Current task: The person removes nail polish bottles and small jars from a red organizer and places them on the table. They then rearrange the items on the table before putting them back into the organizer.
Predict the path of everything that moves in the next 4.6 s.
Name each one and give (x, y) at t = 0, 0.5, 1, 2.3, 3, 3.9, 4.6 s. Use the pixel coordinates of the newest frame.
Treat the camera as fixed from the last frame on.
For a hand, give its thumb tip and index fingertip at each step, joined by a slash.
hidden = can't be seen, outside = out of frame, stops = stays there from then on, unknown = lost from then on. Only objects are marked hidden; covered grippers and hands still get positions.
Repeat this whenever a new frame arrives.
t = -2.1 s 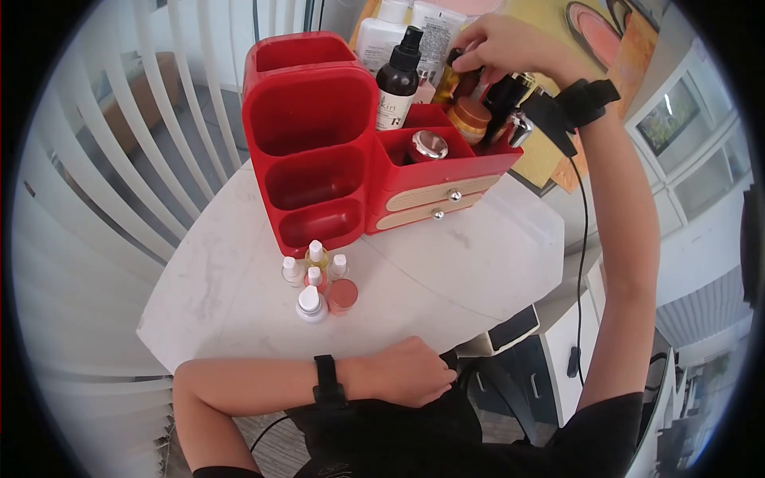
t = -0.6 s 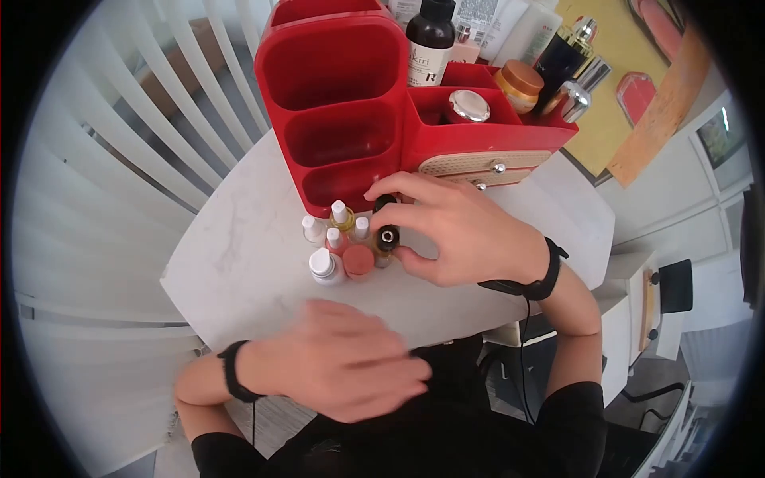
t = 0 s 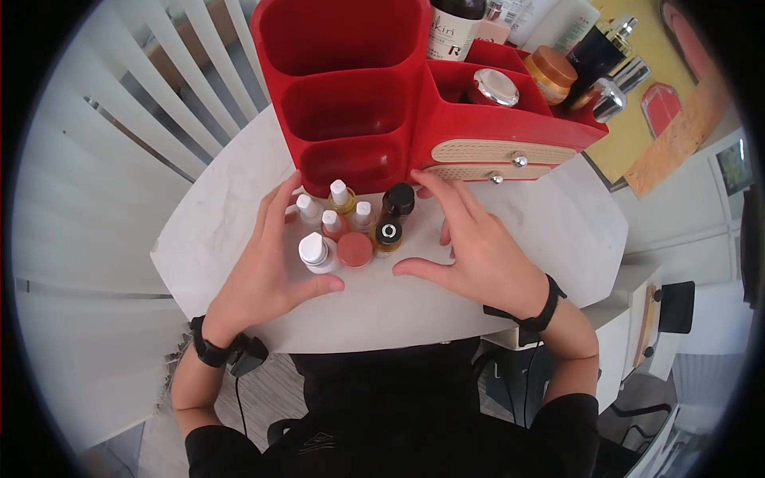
dark brown bottle with black cap: (397, 203) (395, 207) (394, 208) (494, 211) (507, 204) stops
yellow bottle with black logo cap: (387, 235) (385, 242) (385, 246) (384, 247) (416, 241) (476, 203) (476, 203)
coral bottle with round cap: (354, 250) (352, 255) (350, 260) (351, 259) (351, 259) (356, 261) (441, 189)
left hand: (343, 291)/(302, 174) (356, 291)/(325, 175) (347, 304)/(315, 175) (432, 343)/(430, 336) stops
right hand: (405, 270)/(418, 173) (388, 278)/(379, 185) (397, 276)/(380, 185) (487, 240)/(498, 201) (421, 257)/(414, 226) (378, 286)/(349, 238) (462, 204)/(460, 170)

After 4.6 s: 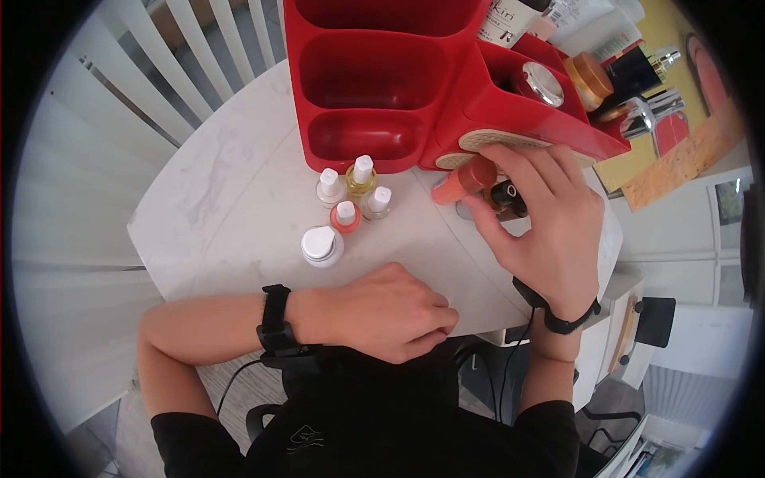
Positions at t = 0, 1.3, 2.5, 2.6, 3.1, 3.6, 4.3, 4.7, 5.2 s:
white pump bottle with silver collar: (322, 246) (318, 251) (478, 232) (470, 237) (470, 237) (484, 237) (484, 231) stops
yellow nail polish with white cap: (361, 176) (361, 176) (361, 176) (361, 176) (361, 176) (361, 176) (361, 180) (393, 187) (430, 196)
pink nail polish with white cap: (345, 216) (345, 216) hidden hidden (353, 227) (391, 226) (452, 226) stops
clear nail polish with white cap: (377, 202) (481, 236) (500, 241) (500, 241) hidden hidden hidden hidden hidden
right hand: (482, 199)/(487, 164) (501, 244)/(502, 229) (500, 255)/(514, 230) (503, 257)/(519, 232) (474, 251)/(493, 221) (499, 244)/(509, 228) (492, 242)/(504, 213) stops

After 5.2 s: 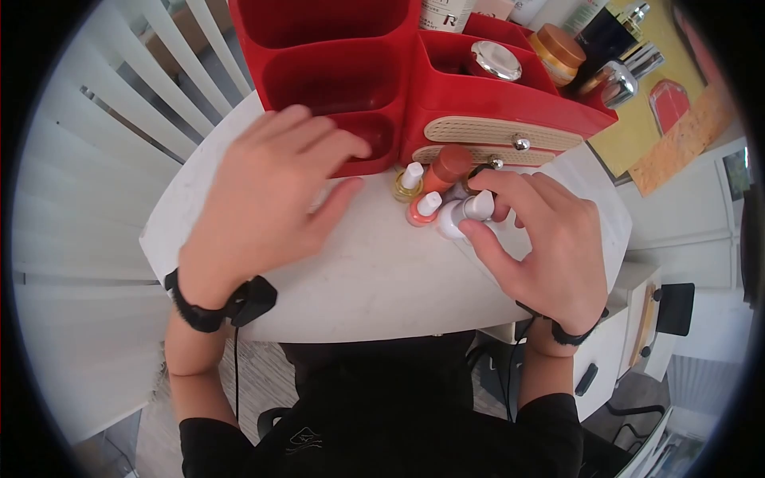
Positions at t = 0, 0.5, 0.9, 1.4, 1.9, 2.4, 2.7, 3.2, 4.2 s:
white pump bottle with silver collar: (465, 213) (457, 218) (453, 218) (444, 218) hidden hidden hidden hidden hidden
yellow nail polish with white cap: (408, 183) (408, 183) (408, 183) (405, 178) (336, 182) (311, 202) stops
pink nail polish with white cap: (423, 208) (423, 208) (423, 208) (423, 208) (416, 210) (415, 207) (376, 223) (350, 235) (311, 240)
clear nail polish with white cap: hidden (325, 190) (364, 212) (414, 242) (414, 242) (414, 242) (418, 242) (423, 240) (340, 244)
left hand: (350, 183)/(362, 151) (324, 194)/(329, 183) (415, 246)/(431, 231) (405, 197)/(416, 158) (329, 190)/(340, 173) (300, 212)/(310, 188) (311, 226)/(329, 192) (342, 247)/(350, 228) (321, 254)/(330, 224)
right hand: (474, 222)/(481, 188) (474, 212)/(482, 182) (472, 207)/(482, 179) (457, 224)/(459, 217) (429, 226)/(426, 202) (438, 215)/(427, 195) (409, 232)/(399, 212) (440, 256)/(429, 229) (367, 261)/(367, 236)

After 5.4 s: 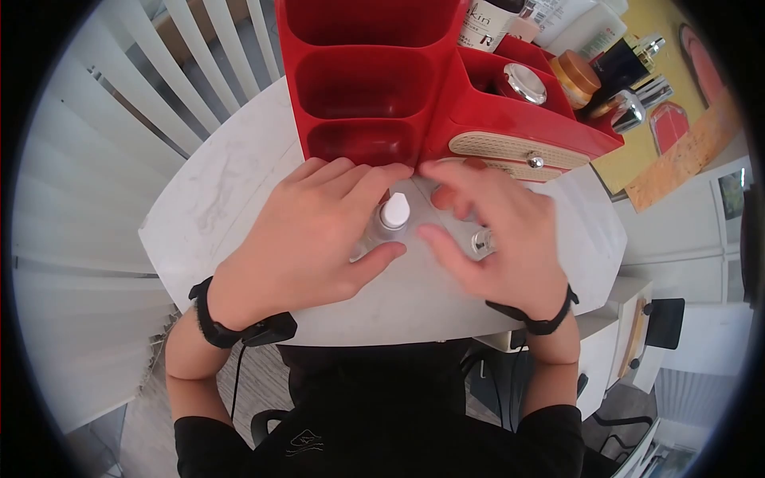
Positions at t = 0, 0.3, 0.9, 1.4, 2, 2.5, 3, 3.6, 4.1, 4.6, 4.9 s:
dark brown bottle with black cap: (522, 203) (522, 203) (522, 203) (522, 203) (522, 203) (522, 203) (496, 212) (468, 222) (393, 229) stops
yellow bottle with black logo cap: (495, 195) (495, 195) (495, 195) (495, 195) (434, 234) (384, 229) (372, 219) (362, 214) stops
coral bottle with round cap: (462, 185) (462, 185) (415, 203) (377, 207) (379, 196) (398, 191) stops
white pump bottle with silver collar: (392, 213) (391, 210) (351, 178) (352, 165) stops
clear nail polish with white cap: (483, 241) (483, 241) (483, 241) (483, 241) (483, 241) (483, 241) (483, 241) hidden hidden (493, 239) (439, 262)
left hand: (383, 247)/(404, 177) (380, 232)/(370, 200) (339, 202)/(333, 171) (330, 199)/(354, 150) (364, 216)/(382, 173) (337, 197)/(389, 160) (337, 230)/(361, 202) (336, 225)/(352, 192) (342, 241)/(372, 207) (356, 239)/(380, 209) (341, 213)/(365, 195)
right hand: (428, 231)/(428, 180) (475, 191)/(490, 157) (424, 222)/(424, 180) (486, 202)/(498, 169) (463, 237)/(450, 213) (402, 242)/(396, 218) (462, 224)/(467, 199) (478, 226)/(484, 207) (420, 256)/(416, 219) (480, 245)/(493, 221) (430, 275)/(443, 258)

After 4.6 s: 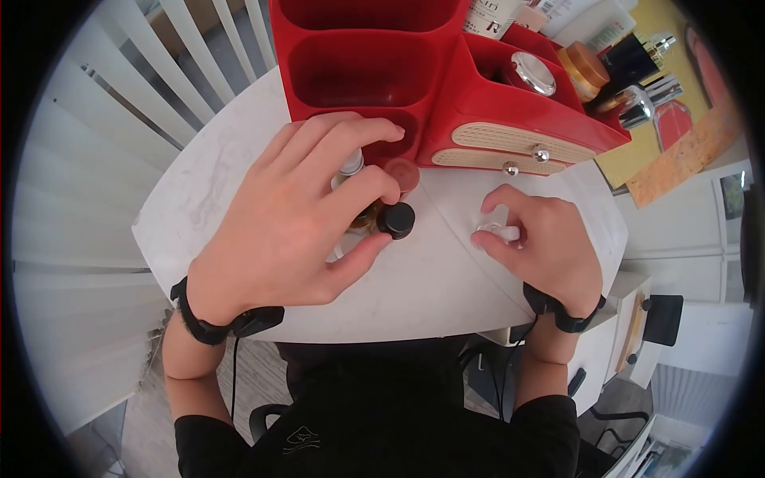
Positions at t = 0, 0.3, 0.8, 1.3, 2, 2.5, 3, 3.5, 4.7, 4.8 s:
dark brown bottle with black cap: (393, 220) (393, 220) (393, 220) (393, 220) (466, 188) (442, 178) (430, 174) stops
yellow bottle with black logo cap: (362, 217) (362, 217) (362, 217) (362, 217) (362, 217) (362, 217) (362, 217) (356, 209) (455, 231) (490, 214)
coral bottle with round cap: (400, 177) (400, 177) (400, 177) (400, 177) (400, 177) (400, 177) (400, 177) (471, 208) (468, 168) (468, 168)
clear nail polish with white cap: (496, 232) (441, 256) (383, 265) stops
left hand: (354, 232)/(380, 201) (338, 205)/(365, 186) (326, 181)/(350, 169) (340, 187)/(376, 158) (362, 209)/(377, 159) (361, 213)/(379, 164) (362, 211)/(381, 164) (345, 224)/(367, 191) (320, 180)/(360, 133) (325, 182)/(363, 130)
right hand: (482, 238)/(496, 213) (431, 269)/(445, 252) (381, 287)/(383, 261) (399, 249)/(400, 210) (463, 192)/(480, 167) (448, 182)/(453, 154) (429, 192)/(434, 152) (469, 213)/(477, 180) (469, 239)/(466, 205) (508, 223)/(506, 192)

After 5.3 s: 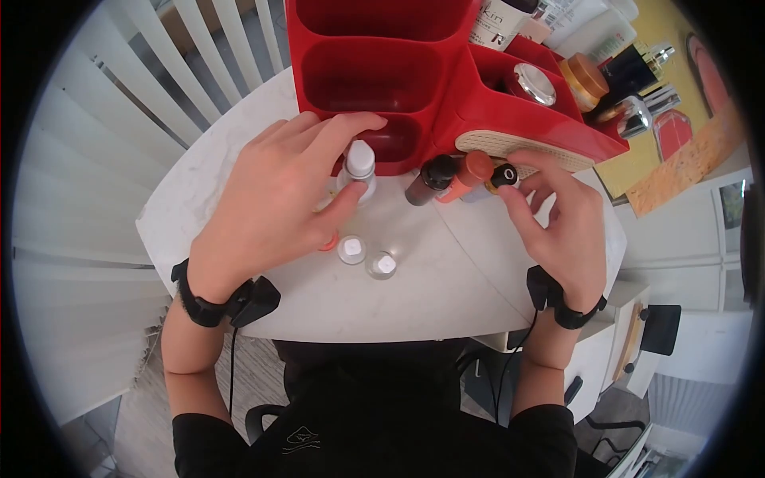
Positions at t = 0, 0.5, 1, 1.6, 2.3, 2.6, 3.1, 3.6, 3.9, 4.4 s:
white pump bottle with silver collar: (359, 168) (388, 201) (457, 235) (487, 214) (498, 207) stops
yellow nail polish with white cap: (336, 214) (336, 214) (330, 208) (371, 208) (400, 221) (429, 230) (444, 213) stops
clear nail polish with white cap: (382, 264) (382, 264) (382, 264) (382, 264) (382, 264) (382, 264) (382, 264) (395, 257) (405, 233) (416, 213)
clear nail polish with white cap: (351, 249) (351, 249) (351, 249) (351, 249) (351, 249) (351, 250) (363, 234) (391, 191) stops
left hand: (340, 190)/(376, 127) (343, 213)/(389, 143) (312, 210)/(320, 192) (354, 207)/(366, 195) (343, 231)/(368, 199) (326, 255)/(350, 234) (344, 230)/(364, 214) (375, 186)/(386, 168) (375, 188)/(386, 169) (307, 242)/(320, 219)
right hand: (509, 195)/(514, 169) (392, 241)/(411, 181) (467, 254)/(465, 206) (496, 235)/(498, 199) (419, 243)/(406, 209) (436, 238)/(433, 222) (417, 268)/(414, 239) (409, 270)/(407, 254) (416, 246)/(419, 225) (425, 226)/(429, 198)

